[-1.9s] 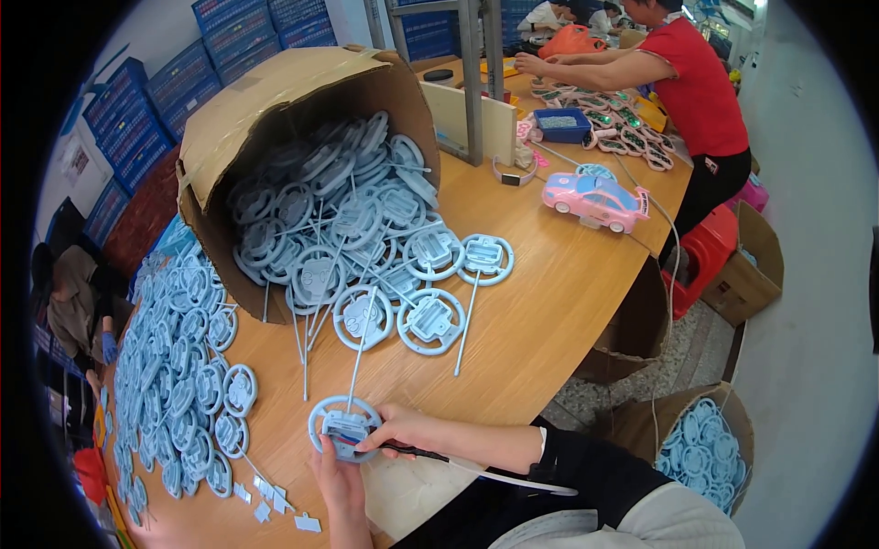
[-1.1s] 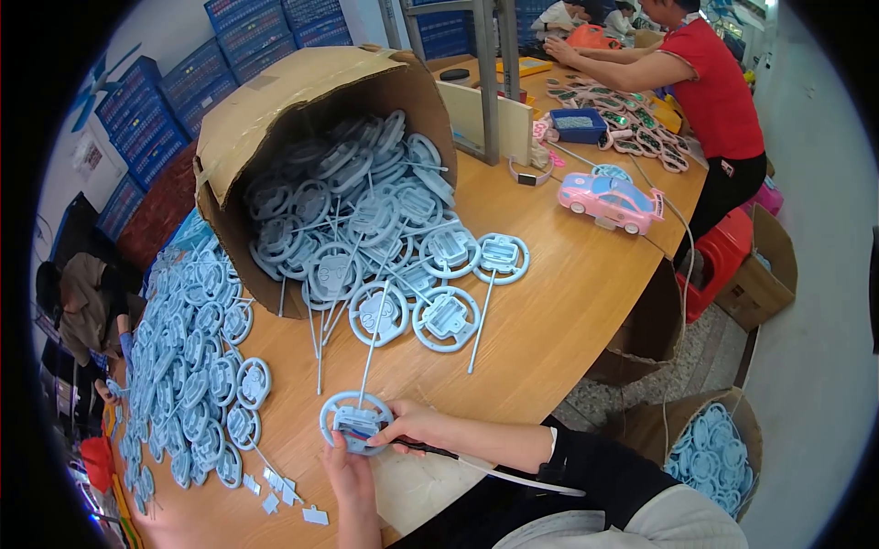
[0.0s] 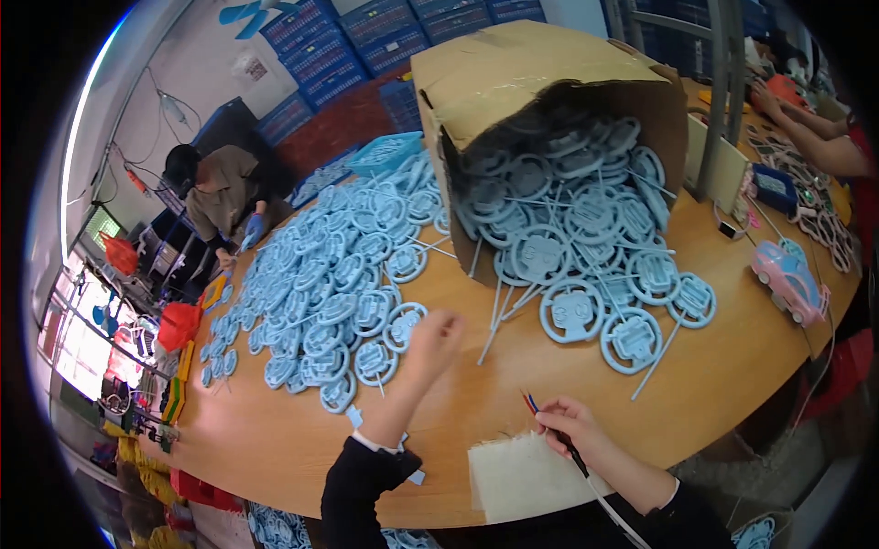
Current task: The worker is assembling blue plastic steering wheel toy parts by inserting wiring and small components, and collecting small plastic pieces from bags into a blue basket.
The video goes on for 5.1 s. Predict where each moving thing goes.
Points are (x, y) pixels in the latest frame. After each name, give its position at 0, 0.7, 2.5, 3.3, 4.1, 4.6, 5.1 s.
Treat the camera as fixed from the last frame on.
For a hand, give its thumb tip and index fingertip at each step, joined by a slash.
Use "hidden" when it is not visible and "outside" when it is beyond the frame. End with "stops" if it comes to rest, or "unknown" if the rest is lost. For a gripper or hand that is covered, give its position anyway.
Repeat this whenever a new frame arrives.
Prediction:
black test probe with red and blue leads and white cable: (566, 442) (574, 427) (555, 436) (562, 434) (560, 426) (560, 424) (553, 424)
blue toy steering wheel with antenna: (541, 254) (515, 332) (503, 396) stops
left hand: (460, 321)/(457, 323) (505, 305)/(508, 297) (484, 374)/(498, 376) (487, 378)/(496, 383) (481, 375)/(495, 379) stops
right hand: (542, 418)/(541, 417) (566, 397)/(564, 393) (522, 417)/(535, 394) (532, 417)/(550, 404) (539, 417)/(564, 428) (537, 412)/(554, 402) (524, 414)/(525, 398)

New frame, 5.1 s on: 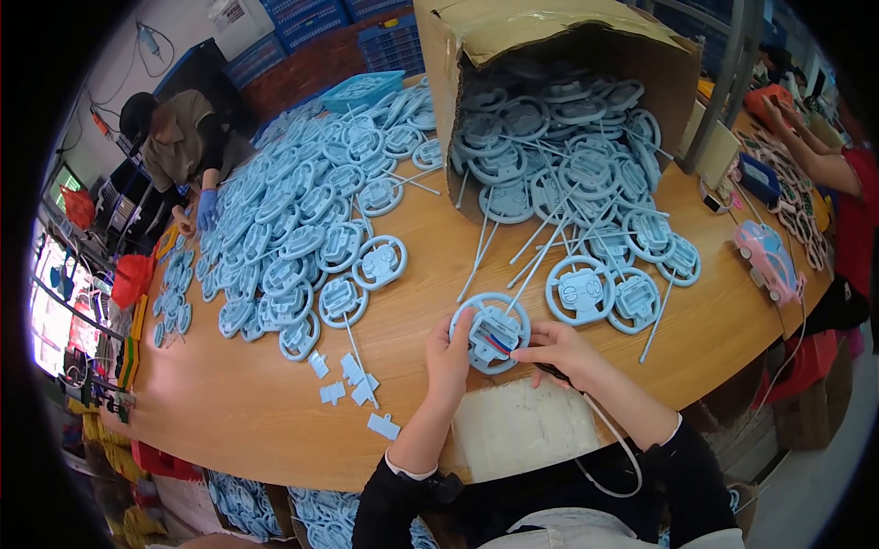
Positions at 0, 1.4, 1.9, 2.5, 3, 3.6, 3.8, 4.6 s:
black test probe with red and blue leads and white cable: (547, 368) (542, 372) (541, 372) (524, 368) (528, 368) (546, 378) (539, 375) (562, 337)
blue toy steering wheel with antenna: (490, 334) (494, 332) (496, 335) (485, 333) (486, 331) (452, 321) (334, 321) hidden
left hand: (465, 312)/(477, 317) (501, 343)/(481, 318) (500, 342)/(482, 323) (491, 346)/(481, 318) (482, 340)/(473, 314) (441, 324)/(436, 314) (318, 315)/(318, 310) (518, 255)/(513, 236)
right hand: (517, 355)/(514, 339) (507, 353)/(507, 344) (508, 359)/(508, 347) (501, 357)/(504, 348) (500, 357)/(501, 343) (511, 362)/(509, 353) (511, 366)/(513, 357) (548, 311)/(548, 309)

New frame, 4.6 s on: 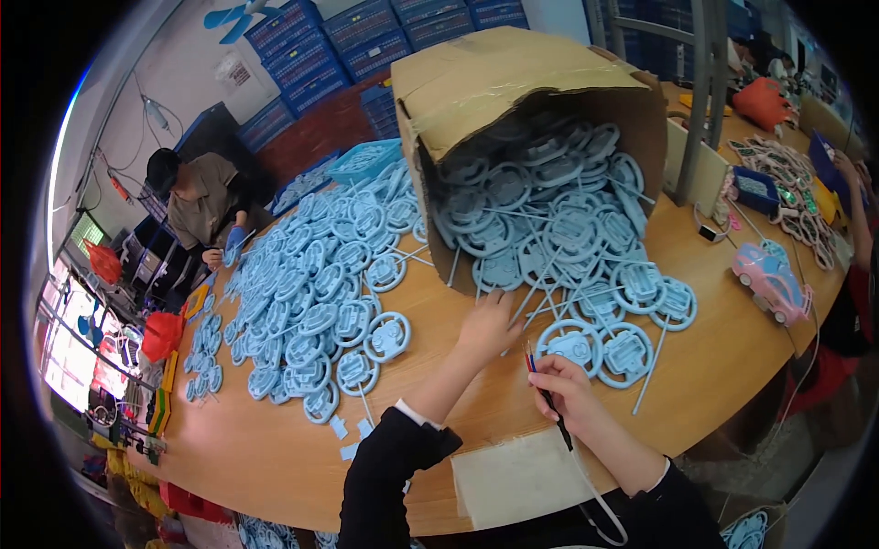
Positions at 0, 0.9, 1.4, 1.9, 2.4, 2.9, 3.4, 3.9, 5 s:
black test probe with red and blue leads and white cable: (549, 399) (550, 416) (542, 425) stops
blue toy steering wheel with antenna: (569, 349) (479, 377) (495, 373) (497, 376) (497, 375) (501, 377) stops
left hand: (514, 320)/(508, 302) (455, 382)/(462, 361) (461, 371)/(482, 359) (469, 373)/(488, 361) (466, 372)/(487, 364) (472, 373)/(491, 366) stops
right hand: (534, 377)/(536, 374) (528, 388)/(529, 382) (512, 404)/(522, 401) (514, 402)/(524, 399) (514, 403)/(526, 399) (513, 402)/(528, 395) (512, 398)/(537, 378) (508, 400)/(524, 384) (513, 397)/(525, 383)

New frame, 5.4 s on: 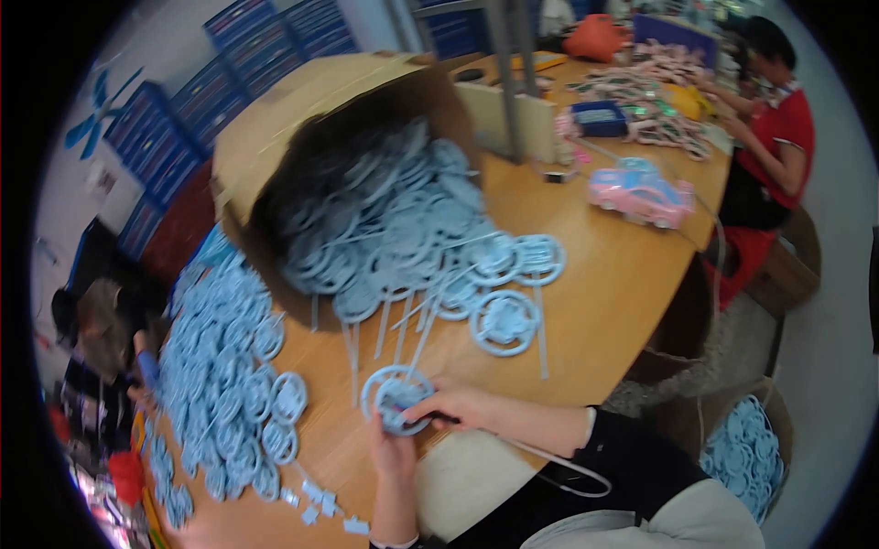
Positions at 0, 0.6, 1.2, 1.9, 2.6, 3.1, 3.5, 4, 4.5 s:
black test probe with red and blue leads and white cable: (434, 414) (435, 417) (441, 415) (426, 420) (434, 421) (440, 436) (440, 430) (436, 432) (442, 427)
blue toy steering wheel with antenna: (398, 399) (396, 402) (403, 398) (392, 405) (395, 402) (166, 409) hidden hidden hidden
blue toy steering wheel with antenna: hidden hidden hidden hidden hidden hidden (396, 268) (398, 264) (371, 495)
left hand: (372, 411)/(386, 393) (365, 408)/(384, 394) (376, 403)/(385, 393) (368, 409)/(380, 397) (374, 408)/(376, 400) (153, 424)/(159, 411) (386, 322)/(381, 312) (406, 288)/(404, 244) (348, 489)/(328, 463)
right hand: (407, 416)/(409, 409) (406, 416)/(409, 414) (412, 414)/(413, 407) (405, 419)/(406, 410) (407, 422)/(408, 414) (412, 431)/(418, 429) (414, 422)/(418, 424) (410, 423)/(413, 426) (415, 419)/(418, 420)

